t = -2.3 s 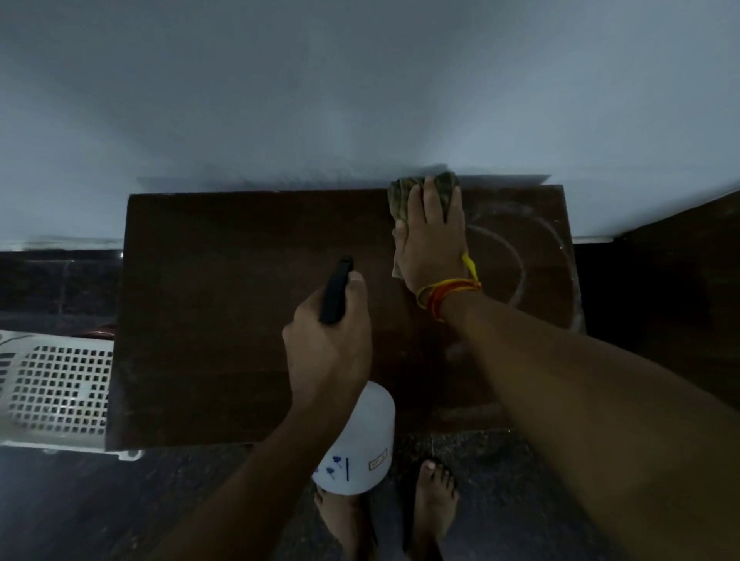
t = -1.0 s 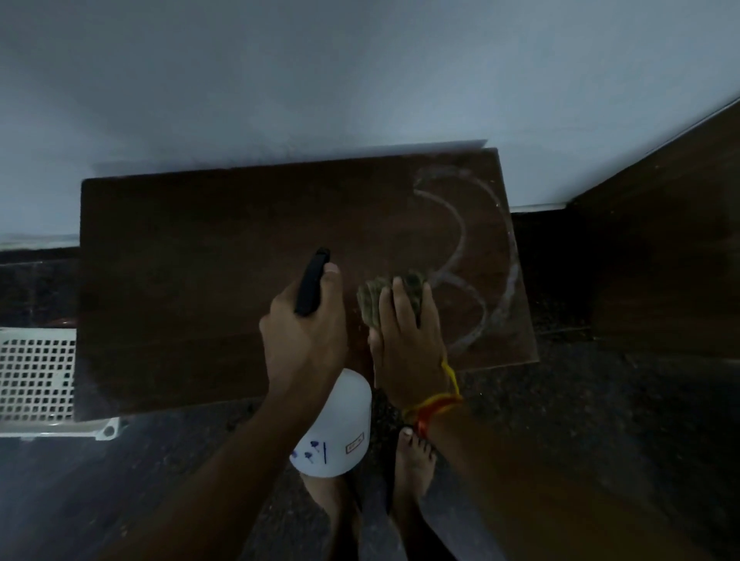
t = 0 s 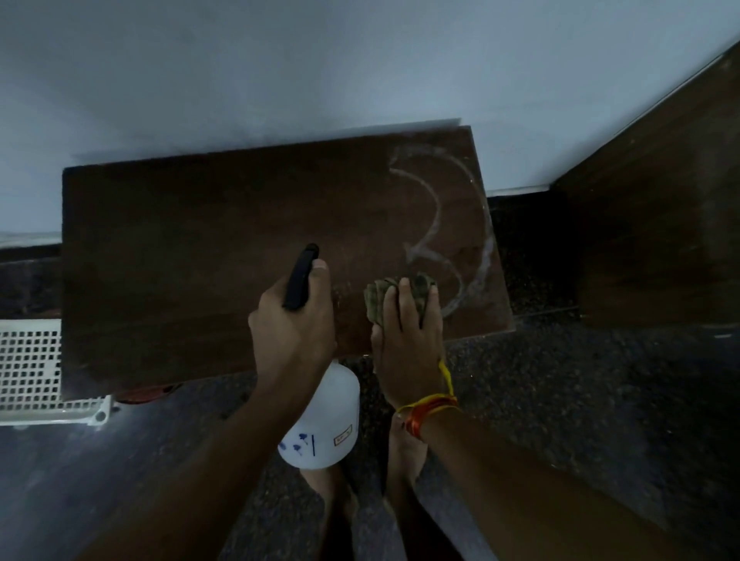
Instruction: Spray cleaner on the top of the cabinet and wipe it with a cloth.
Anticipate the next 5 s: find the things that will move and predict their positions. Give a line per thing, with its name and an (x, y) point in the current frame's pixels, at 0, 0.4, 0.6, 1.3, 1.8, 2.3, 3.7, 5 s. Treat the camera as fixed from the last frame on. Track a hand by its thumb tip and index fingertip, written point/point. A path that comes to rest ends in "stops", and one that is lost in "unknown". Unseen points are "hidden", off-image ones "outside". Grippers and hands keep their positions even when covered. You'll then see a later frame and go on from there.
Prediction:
white spray bottle with black nozzle: (326, 412) (363, 405) (378, 400) (401, 397) (413, 387) (414, 351) (376, 315) (372, 353)
olive green cloth: (398, 296) (433, 292) (402, 290) (472, 247) (465, 217) (460, 194) (451, 125) (418, 248)
left hand: (324, 255)/(336, 292) (362, 249)/(374, 287) (376, 247)/(386, 287) (399, 245)/(411, 278) (407, 240)/(420, 275) (402, 214)/(414, 244) (365, 194)/(377, 224) (362, 214)/(373, 249)
right hand: (379, 325)/(395, 293) (422, 320)/(433, 290) (390, 325)/(401, 288) (457, 273)/(469, 244) (451, 240)/(462, 212) (446, 220)/(455, 195) (432, 143)/(448, 123) (403, 278)/(413, 246)

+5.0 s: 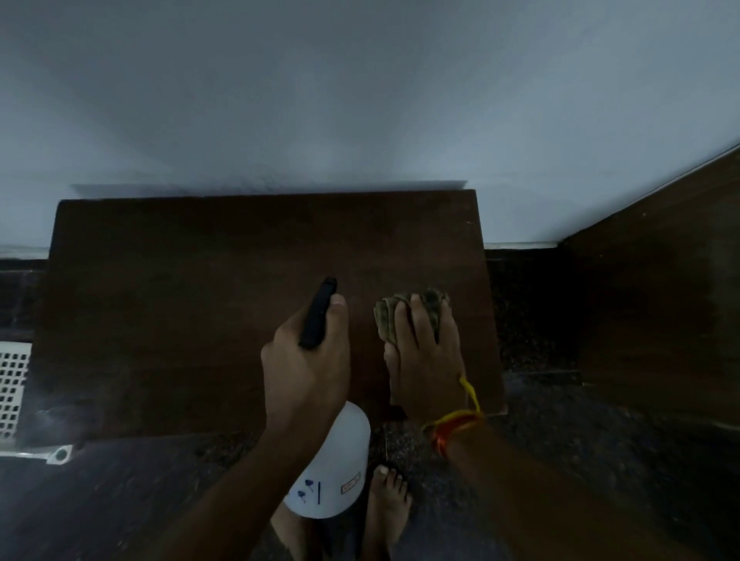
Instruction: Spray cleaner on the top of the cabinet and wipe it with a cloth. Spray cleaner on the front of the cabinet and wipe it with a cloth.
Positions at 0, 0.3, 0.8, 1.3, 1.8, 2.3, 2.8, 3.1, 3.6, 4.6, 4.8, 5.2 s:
white spray bottle with black nozzle: (336, 455) (338, 507) (330, 560) outside outside outside outside outside outside outside outside outside
olive green cloth: (409, 312) (422, 297) (474, 346) (448, 361) (398, 410) (371, 454) (301, 474) (293, 466) (249, 494) (265, 490) stops
left hand: (344, 294)/(353, 329) (349, 336)/(354, 371) (340, 381)/(345, 420) (287, 469)/(292, 518) outside outside (228, 543)/(238, 548) (202, 529)/(217, 538) outside (179, 519)/(181, 546) (205, 519)/(205, 536) (170, 518)/(177, 540)
right hand: (391, 344)/(405, 309) (401, 327)/(420, 294) (449, 369)/(469, 340) (431, 386)/(444, 361) (400, 432)/(400, 400) (375, 480)/(380, 441) (299, 495)/(311, 463) (293, 485)/(305, 455) (253, 512)/(264, 486) (268, 506)/(279, 481) (272, 508)/(284, 482) (273, 501)/(283, 479)

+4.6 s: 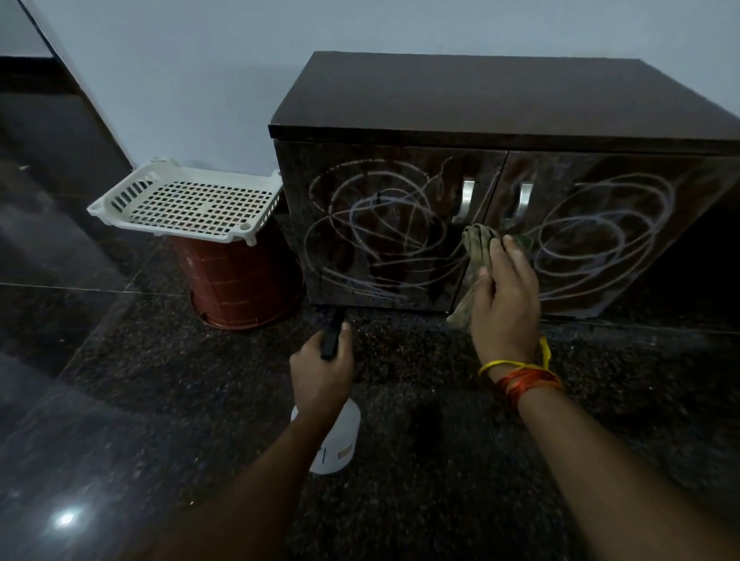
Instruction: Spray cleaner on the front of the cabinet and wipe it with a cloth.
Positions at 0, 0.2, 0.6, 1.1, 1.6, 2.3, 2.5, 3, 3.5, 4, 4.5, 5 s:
white spray bottle with black nozzle: (336, 433) (349, 441) (336, 424) (330, 451) (378, 423) (370, 365) (357, 356) (336, 350) (325, 355) (311, 356) (295, 360) (287, 370)
olive green cloth: (481, 252) (486, 252) (484, 253) (479, 258) (483, 217) (477, 154) (430, 153) (371, 153) (354, 148) (313, 144) (296, 144) (305, 166)
left hand: (346, 325)/(343, 360) (374, 337)/(366, 370) (340, 317)/(339, 353) (331, 338)/(334, 372) (395, 330)/(386, 363) (376, 279)/(376, 304) (358, 265)/(361, 288) (332, 263)/(337, 284) (324, 271)/(330, 294) (310, 273)/(315, 296) (290, 275)/(296, 301) (279, 278)/(288, 301)
right hand: (486, 268)/(498, 242) (491, 269)/(505, 243) (489, 270)/(501, 243) (486, 274)/(498, 248) (485, 234)/(501, 206) (449, 175)/(483, 139) (414, 188)/(422, 144) (371, 185)/(346, 144) (358, 178)/(329, 139) (324, 168)/(287, 138) (301, 165)/(267, 137) (315, 189)/(283, 161)

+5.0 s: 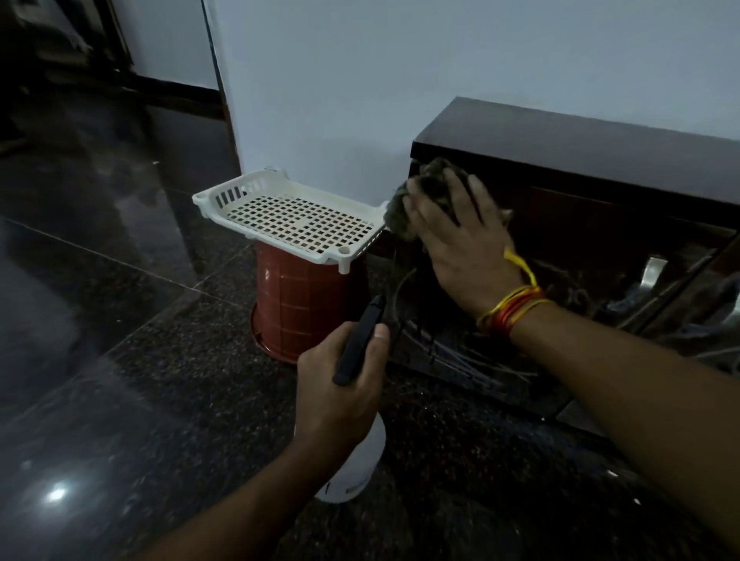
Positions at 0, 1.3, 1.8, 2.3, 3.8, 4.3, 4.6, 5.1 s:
white spray bottle with black nozzle: (358, 457) (362, 464) (345, 471) (338, 485) (361, 492) (384, 489) (392, 479) (403, 480)
olive green cloth: (436, 199) (421, 302) (403, 325) (395, 335) (451, 336) (475, 297) (463, 341) (475, 328)
left hand: (384, 323)/(380, 355) (383, 346)/(373, 374) (363, 355)/(357, 381) (360, 371)/(351, 399) (385, 378)/(372, 401) (410, 378)/(393, 399) (413, 367)/(401, 391) (424, 368)/(410, 390)
right hand: (438, 228)/(412, 188) (422, 326)/(403, 299) (406, 346)/(392, 323) (405, 354)/(386, 331) (455, 364)/(439, 337) (479, 335)/(457, 294) (475, 369)/(445, 336) (473, 360)/(462, 316)

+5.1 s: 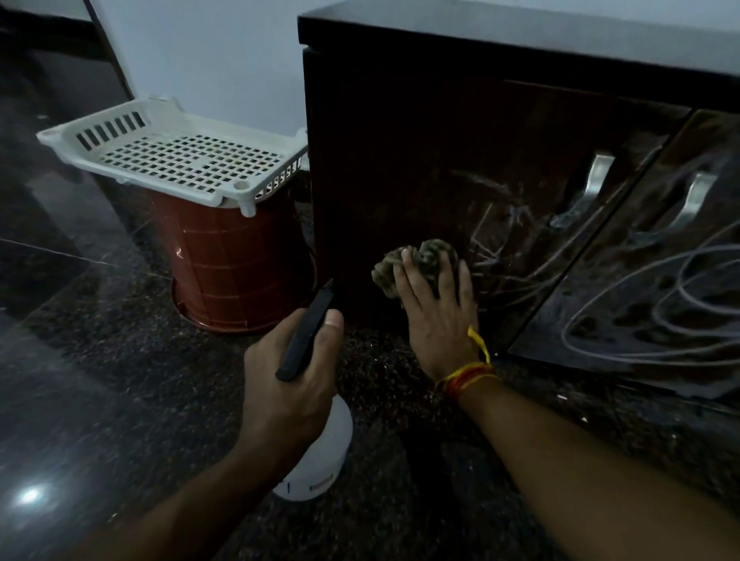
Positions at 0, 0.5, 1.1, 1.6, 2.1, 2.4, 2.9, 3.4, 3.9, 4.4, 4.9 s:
white spray bottle with black nozzle: (321, 448) (333, 443) (344, 449) (351, 453) (354, 459) (349, 466) (359, 466) (381, 468) (414, 472) (431, 472) (437, 469)
olive green cloth: (416, 267) (449, 205) (481, 234) (487, 259) (477, 271) (463, 322) (471, 335) (499, 318) (527, 283) (567, 252) (573, 225)
left hand: (336, 315)/(334, 344) (345, 312)/(343, 345) (358, 321)/(356, 350) (366, 333)/(361, 364) (368, 340)/(362, 371) (365, 346)/(361, 377) (377, 345)/(367, 375) (396, 351)/(389, 375) (432, 355)/(422, 367) (451, 366)/(437, 368) (466, 366)/(435, 357)
right hand: (418, 303)/(399, 256) (416, 238)/(442, 181) (451, 263)/(480, 216) (464, 284)/(489, 244) (468, 296)/(471, 259) (469, 344)/(443, 315) (481, 351)/(460, 333) (508, 342)/(483, 307) (509, 308)/(527, 269) (546, 280)/(581, 235) (538, 250)/(591, 202)

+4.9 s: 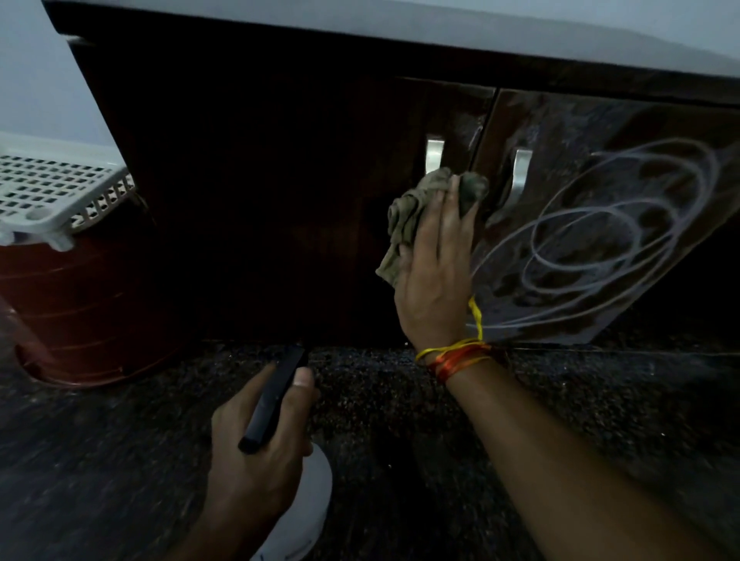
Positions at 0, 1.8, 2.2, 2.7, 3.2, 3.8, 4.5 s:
white spray bottle with black nozzle: (302, 501) hidden (306, 489) (282, 489) (267, 488) (245, 499) (145, 530)
olive green cloth: (428, 211) hidden (431, 128) (439, 127) (428, 116) (278, 109) (240, 211)

